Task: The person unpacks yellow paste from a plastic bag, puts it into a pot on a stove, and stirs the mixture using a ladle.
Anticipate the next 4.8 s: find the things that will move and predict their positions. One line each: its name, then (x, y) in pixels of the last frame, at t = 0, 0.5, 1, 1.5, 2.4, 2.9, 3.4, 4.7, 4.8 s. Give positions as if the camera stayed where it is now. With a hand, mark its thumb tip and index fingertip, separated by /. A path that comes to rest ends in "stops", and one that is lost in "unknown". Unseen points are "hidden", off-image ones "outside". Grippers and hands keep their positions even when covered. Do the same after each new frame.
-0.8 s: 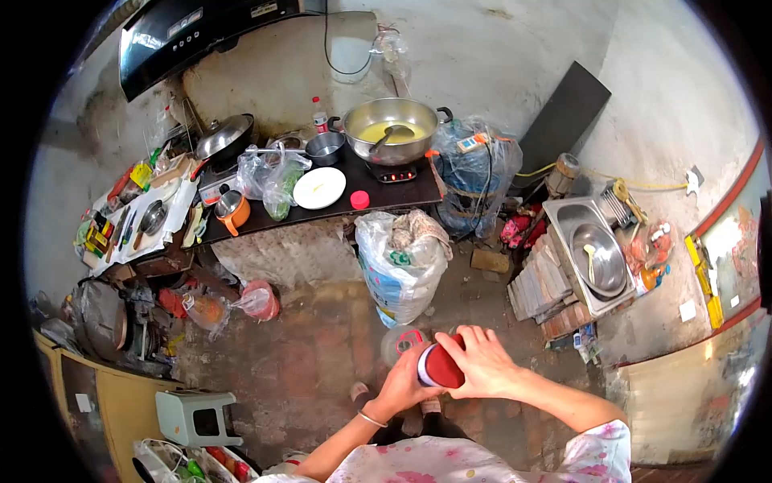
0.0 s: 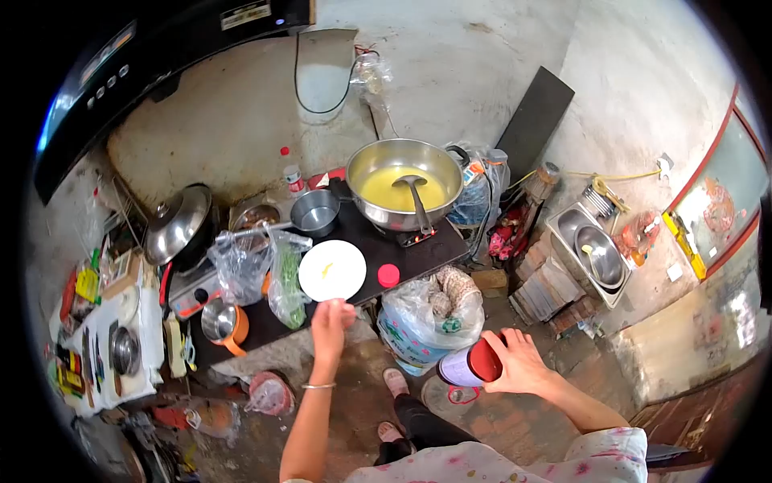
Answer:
red-lidded canister: (472, 363) (470, 280) (469, 260) (439, 236) (430, 233) stops
large steel pot with black handles: (404, 184) (405, 181) (403, 178) (401, 168) stops
steel ladle: (416, 199) (416, 199) (416, 199) (416, 199) (415, 152) (421, 152) (439, 129) (418, 135) (418, 135)
left hand: (334, 302)/(344, 302) (334, 176)/(339, 185) (338, 165)/(336, 174) (339, 156)/(339, 166) (321, 196)/(323, 202) (289, 245)/(292, 249) (293, 245)/(297, 248) (286, 261)/(287, 264) (287, 260)/(288, 262)
right hand: (490, 384)/(488, 336) (483, 295)/(484, 251) (480, 270)/(483, 231) (450, 246)/(446, 207) (411, 178)/(424, 164) (437, 178)/(438, 166) (458, 154)/(457, 142) (436, 114)/(437, 117) (436, 114)/(437, 118)

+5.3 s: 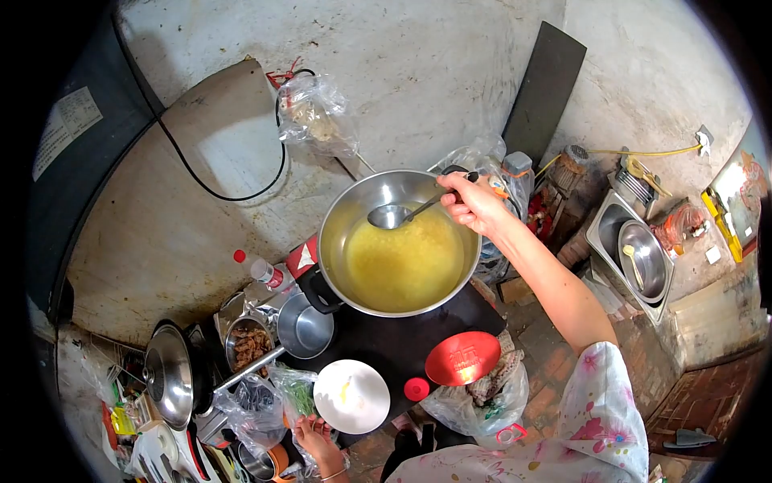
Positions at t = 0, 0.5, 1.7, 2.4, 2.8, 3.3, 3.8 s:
steel ladle: (417, 210) (422, 210) (675, 280) (639, 221) (479, 233) (441, 255) (435, 265)
left hand: (300, 419)/(303, 416) (303, 421)/(305, 419) (324, 404)/(326, 392) (325, 417)/(324, 416) (327, 428)/(330, 426) (358, 429)/(363, 429) (347, 440)/(350, 435)
right hand: (443, 181)/(446, 185) (448, 185)/(451, 189) (689, 291)/(688, 293) (665, 275)/(662, 273) (535, 295)/(529, 290) (514, 305)/(479, 300) (501, 327)/(475, 299)

